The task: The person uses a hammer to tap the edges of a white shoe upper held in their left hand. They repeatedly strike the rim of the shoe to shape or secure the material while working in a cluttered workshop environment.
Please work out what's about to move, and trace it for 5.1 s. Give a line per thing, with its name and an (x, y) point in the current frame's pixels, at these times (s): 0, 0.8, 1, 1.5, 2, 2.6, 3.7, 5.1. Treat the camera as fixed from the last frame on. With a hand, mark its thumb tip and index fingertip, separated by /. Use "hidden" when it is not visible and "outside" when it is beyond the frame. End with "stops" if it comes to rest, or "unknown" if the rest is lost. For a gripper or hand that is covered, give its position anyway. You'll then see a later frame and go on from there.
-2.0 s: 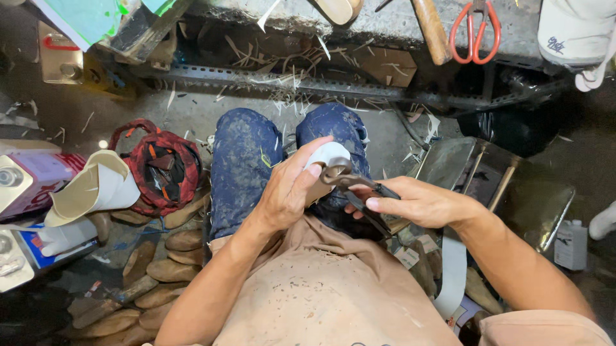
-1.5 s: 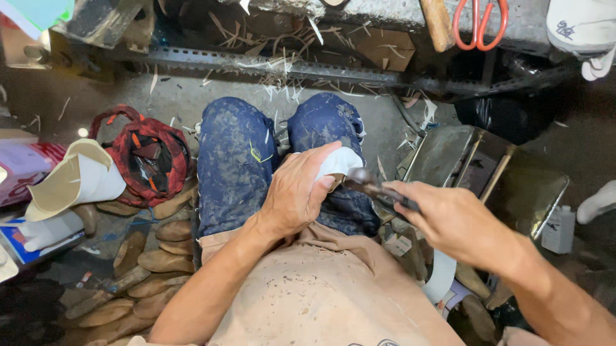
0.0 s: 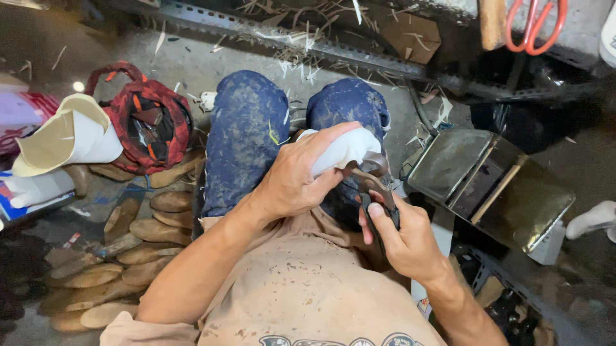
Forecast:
white shoe on wooden last: (337, 154) (337, 173) (335, 162) (317, 185) (322, 164) (329, 151) (330, 145) (322, 159)
metal lasting pincers: (377, 194) (420, 232) (401, 211) (369, 249) (402, 214) (390, 200) (373, 193) (418, 170)
left hand: (344, 168)/(355, 124) (361, 199)/(391, 162) (350, 187)/(379, 144) (323, 210)/(324, 174) (346, 201)/(373, 154) (338, 177)/(365, 132) (333, 166)/(356, 124) (363, 160)/(370, 111)
right hand: (371, 206)/(357, 206) (418, 252)/(415, 260) (397, 225)/(390, 231) (368, 252)/(367, 231) (403, 235)/(397, 208) (386, 221)/(380, 224) (376, 211)/(370, 218) (418, 194)/(431, 141)

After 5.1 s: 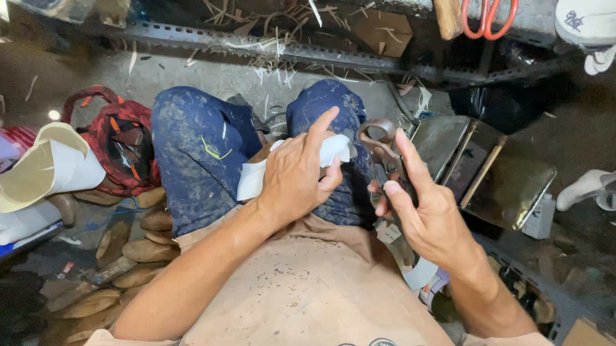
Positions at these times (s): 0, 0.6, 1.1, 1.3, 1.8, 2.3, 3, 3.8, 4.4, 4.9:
white shoe on wooden last: (294, 163) (301, 149) (302, 154) (301, 149) (299, 154) (263, 156) (253, 196) (263, 159) stops
metal lasting pincers: (388, 163) (426, 135) (377, 145) (351, 146) (350, 158) (369, 177) (373, 177) (379, 174) stops
left hand: (335, 160)/(334, 111) (332, 146)/(328, 89) (325, 149)/(338, 113) (323, 147)/(337, 110) (320, 156)/(336, 110) (191, 147)/(257, 125) (202, 258)/(267, 167) (227, 138)/(271, 127) (229, 138)/(273, 129) (234, 138)/(275, 128)
right hand: (391, 187)/(398, 134) (421, 160)/(443, 101) (375, 174)/(394, 132) (359, 175)/(353, 135) (355, 181)/(364, 133) (366, 182)/(369, 167) (372, 177)/(371, 165) (378, 177)/(378, 160) stops

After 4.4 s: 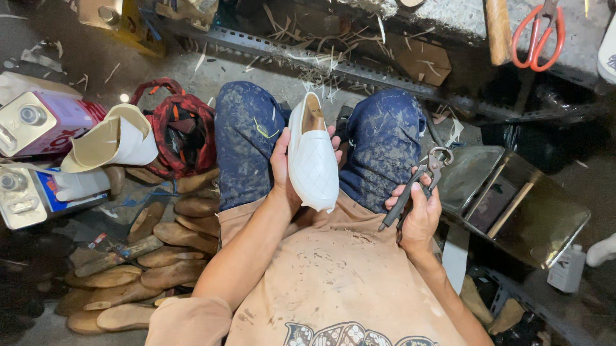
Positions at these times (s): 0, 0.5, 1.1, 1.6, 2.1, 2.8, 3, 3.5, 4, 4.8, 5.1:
white shoe on wooden last: (313, 154) (315, 156) (329, 144) (358, 126) (361, 127) (356, 126) (347, 133) (346, 134) (353, 126) (344, 141) (344, 142)
metal lasting pincers: (419, 183) (419, 183) (424, 181) (411, 185) (395, 158) (401, 157) (403, 157) (410, 159) (408, 156) (404, 170) (414, 159)
left hand: (287, 130)/(325, 128) (291, 131)/(327, 128) (290, 205)/(305, 162) (375, 140)/(370, 110) (359, 151)/(377, 107) (358, 131)/(369, 106) (367, 136)/(376, 110) (370, 137)/(378, 109) (363, 129)/(373, 105) (368, 145)/(379, 113) (372, 148)/(383, 115)
right hand: (416, 185)/(416, 171) (416, 185)/(417, 173) (399, 193)/(400, 186) (415, 197)/(400, 191) (410, 173)/(397, 179) (416, 168)/(413, 154) (426, 172)/(416, 157) (451, 170)/(421, 144) (429, 164)/(421, 146) (429, 188)/(409, 153) (434, 175)/(437, 162)

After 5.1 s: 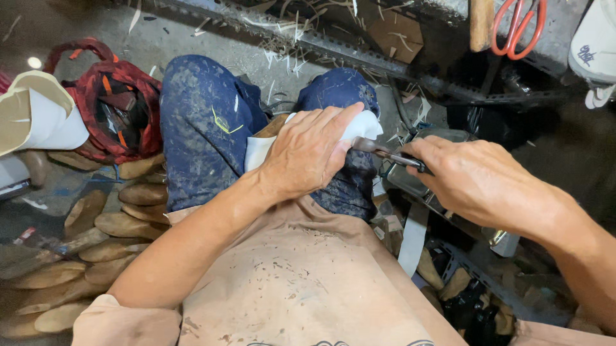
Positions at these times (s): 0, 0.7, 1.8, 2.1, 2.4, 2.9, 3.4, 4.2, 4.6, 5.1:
white shoe on wooden last: (314, 138) (302, 138) (328, 132) (332, 125) (318, 139) (314, 147) (307, 140) (322, 128) (334, 122) (330, 123)
metal lasting pincers: (390, 155) (371, 166) (379, 156) (373, 150) (371, 173) (366, 249) (370, 215) stops
wooden-handled hammer: (480, 23) (480, 23) (480, 23) (480, 23) (480, 23) (480, 23) outside (504, 146) (434, 151) (407, 142)
left hand: (346, 145)/(359, 107) (347, 141)/(356, 109) (349, 133)/(358, 107) (343, 123)/(356, 101) (355, 147)/(366, 122) (371, 153)/(368, 128) (356, 143)/(357, 97) (352, 127)/(351, 64) (346, 125)/(337, 63) (336, 127)/(329, 67)
right hand: (411, 174)/(414, 159) (393, 184)/(395, 170) (384, 172)/(376, 162) (369, 164)/(362, 164) (375, 197)/(375, 188) (367, 244)/(354, 212) (499, 11)/outside (463, 147)/(448, 123) (400, 161)/(393, 147) (372, 149)/(379, 139)

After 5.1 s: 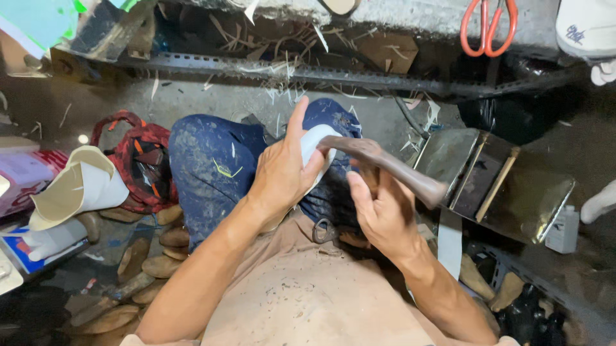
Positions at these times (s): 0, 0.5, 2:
white shoe on wooden last: (310, 154) (308, 156) (283, 182)
wooden-handled hammer: (371, 165) (366, 163) (445, 185)
left hand: (318, 155)/(303, 103) (319, 151)/(300, 97) (335, 192)/(315, 139)
right hand: (352, 171)/(358, 161) (350, 171)/(356, 167) (370, 177)/(373, 175)

